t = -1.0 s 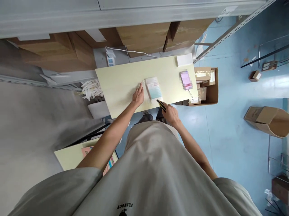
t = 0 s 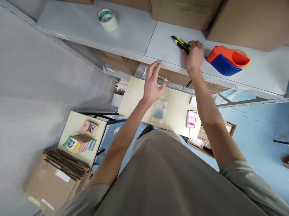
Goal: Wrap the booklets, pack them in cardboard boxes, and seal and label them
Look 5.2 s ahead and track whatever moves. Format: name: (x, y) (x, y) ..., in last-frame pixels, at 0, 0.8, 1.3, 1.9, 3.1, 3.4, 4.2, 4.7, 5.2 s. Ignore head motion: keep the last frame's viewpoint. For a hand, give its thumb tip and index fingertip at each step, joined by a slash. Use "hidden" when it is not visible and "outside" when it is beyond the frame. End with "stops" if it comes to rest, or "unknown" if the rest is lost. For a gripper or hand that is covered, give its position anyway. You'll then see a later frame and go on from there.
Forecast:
yellow and black utility knife: (182, 44) (187, 49) stops
wrapped teal and white booklet: (159, 112) (167, 114) (174, 109) (170, 108) (168, 110) (156, 110) (131, 88) (135, 90) (135, 90)
left hand: (165, 79)/(162, 62) (164, 117)/(164, 115) (168, 109)/(165, 105) (169, 114)/(168, 110) (169, 116)/(165, 109) (157, 116)/(155, 113) (130, 93)/(131, 87) (120, 100)/(124, 98) (96, 139)/(103, 133)
right hand: (184, 40)/(188, 44) (168, 116)/(170, 115) (176, 109)/(178, 109) (176, 115)/(174, 108) (170, 111)/(170, 116) (158, 111)/(157, 110) (129, 90)/(134, 92) (128, 99)/(131, 100) (101, 128)/(110, 130)

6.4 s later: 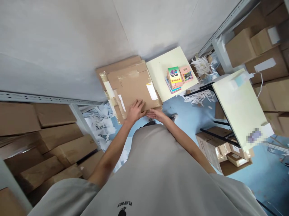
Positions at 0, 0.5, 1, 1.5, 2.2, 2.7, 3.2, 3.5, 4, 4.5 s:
brown cardboard box with white labels: (135, 91) (134, 86) (162, 73) (203, 102) (249, 110) (253, 108) (242, 104) (245, 106) (239, 106) (249, 108)
left hand: (145, 110)/(145, 103) (144, 105)/(145, 102) (139, 79)/(125, 63) (202, 89)/(199, 87) (268, 88)/(257, 89) (268, 88)/(264, 90) (262, 88)/(250, 88) (272, 93)/(260, 90) (260, 96)/(253, 92) (262, 99)/(265, 94)
right hand: (148, 109)/(147, 111) (144, 99)/(148, 102) (191, 98)/(187, 97) (239, 115)/(235, 112) (271, 125)/(269, 125) (284, 115)/(274, 113) (287, 115)/(270, 113) outside/(277, 113) (281, 114)/(267, 116) (286, 122)/(279, 118)

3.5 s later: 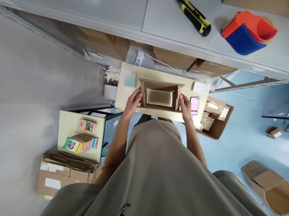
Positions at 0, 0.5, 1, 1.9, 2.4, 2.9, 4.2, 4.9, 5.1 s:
brown cardboard box with white labels: (160, 96) (163, 93) (165, 93) (165, 95) (165, 95) (166, 96) (160, 93) stops
orange and blue tape dispenser: (248, 33) (248, 33) (248, 33) (248, 33) (248, 33) (248, 33) (243, 32) (171, 95) (162, 98)
left hand: (142, 94)/(142, 87) (150, 90)/(146, 86) (146, 102)/(147, 88) (148, 93)/(151, 88) (150, 92)/(150, 89) (150, 91)/(150, 89) (232, 64)/(233, 54) (165, 106)/(162, 105) (155, 104)/(155, 104)
right hand: (180, 95)/(175, 93) (178, 94)/(181, 92) (179, 110)/(180, 99) (180, 98)/(182, 94) (182, 97)/(181, 96) (182, 96)/(180, 97) (236, 39)/(241, 33) (163, 104)/(166, 98) (157, 106)/(161, 101)

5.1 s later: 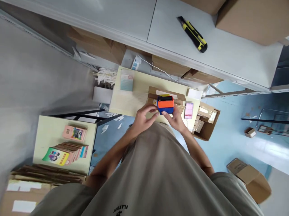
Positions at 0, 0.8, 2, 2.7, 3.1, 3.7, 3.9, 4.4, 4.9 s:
brown cardboard box with white labels: (156, 97) (156, 97) (153, 98) (157, 99) (157, 98) (163, 102) (166, 103) (169, 104) (165, 105)
orange and blue tape dispenser: (166, 104) (152, 111) (151, 98) (154, 97) (153, 100) (164, 103) (174, 106) (178, 105) (191, 111)
left hand: (159, 111)/(157, 110) (143, 102)/(147, 104) (147, 94)/(146, 97) (152, 97)/(151, 98) (155, 101)/(153, 89) (158, 105)/(160, 98) (158, 106)/(159, 98) (160, 100)/(156, 96) (152, 95)/(151, 96)
right hand: (161, 113)/(163, 107) (150, 119)/(156, 109) (146, 99)/(166, 105) (150, 98)/(166, 104) (151, 101)/(165, 106) (160, 105)/(175, 108) (167, 106)/(182, 109) (173, 106)/(182, 105) (186, 111)/(194, 115)

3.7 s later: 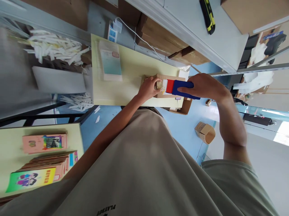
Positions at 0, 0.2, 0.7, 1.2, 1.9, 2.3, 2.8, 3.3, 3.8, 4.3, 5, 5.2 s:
brown cardboard box with white labels: (164, 86) (167, 87) (168, 88) (163, 89) (160, 90) (162, 89) (176, 90) (176, 90) (176, 90) (172, 89) (162, 82) (161, 81)
orange and blue tape dispenser: (182, 88) (184, 89) (176, 88) (185, 93) (187, 98) (180, 96) (192, 87) (224, 32) (220, 41) stops
left hand: (160, 90)/(161, 82) (160, 91)/(160, 83) (161, 85)/(155, 80) (152, 80)/(151, 81) (150, 81)/(148, 81) (151, 81)/(149, 81) (175, 77)/(169, 71) (230, 67)/(229, 51) (158, 81)/(148, 78) (162, 84)/(157, 88) (148, 99)/(148, 97) (145, 90)/(143, 86)
right hand: (177, 90)/(187, 91) (178, 91)/(187, 92) (176, 90)/(181, 88) (189, 94)/(193, 96) (191, 98)/(194, 101) (185, 97)/(185, 98) (197, 90)/(197, 90) (231, 36)/(225, 38) (194, 83)/(188, 80) (181, 90)/(175, 92) (173, 96)/(169, 91) (176, 89)/(172, 86)

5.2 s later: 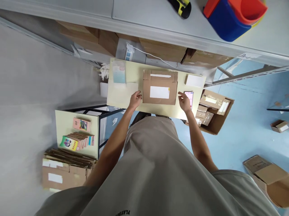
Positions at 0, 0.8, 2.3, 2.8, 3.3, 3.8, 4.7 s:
wrapped teal and white booklet: (119, 73) (119, 73) (111, 69) (113, 81) (152, 75) (163, 82) (155, 86)
brown cardboard box with white labels: (160, 88) (159, 83) (162, 84) (162, 84) (172, 84) (162, 82) (157, 78)
left hand: (142, 97)/(143, 93) (140, 86)/(137, 85) unknown
right hand: (177, 96)/(176, 93) (175, 90)/(177, 89) (113, 78)/(116, 77) (107, 88)/(116, 86) (154, 87)/(156, 86) (173, 89)/(177, 80) (163, 97)/(168, 85)

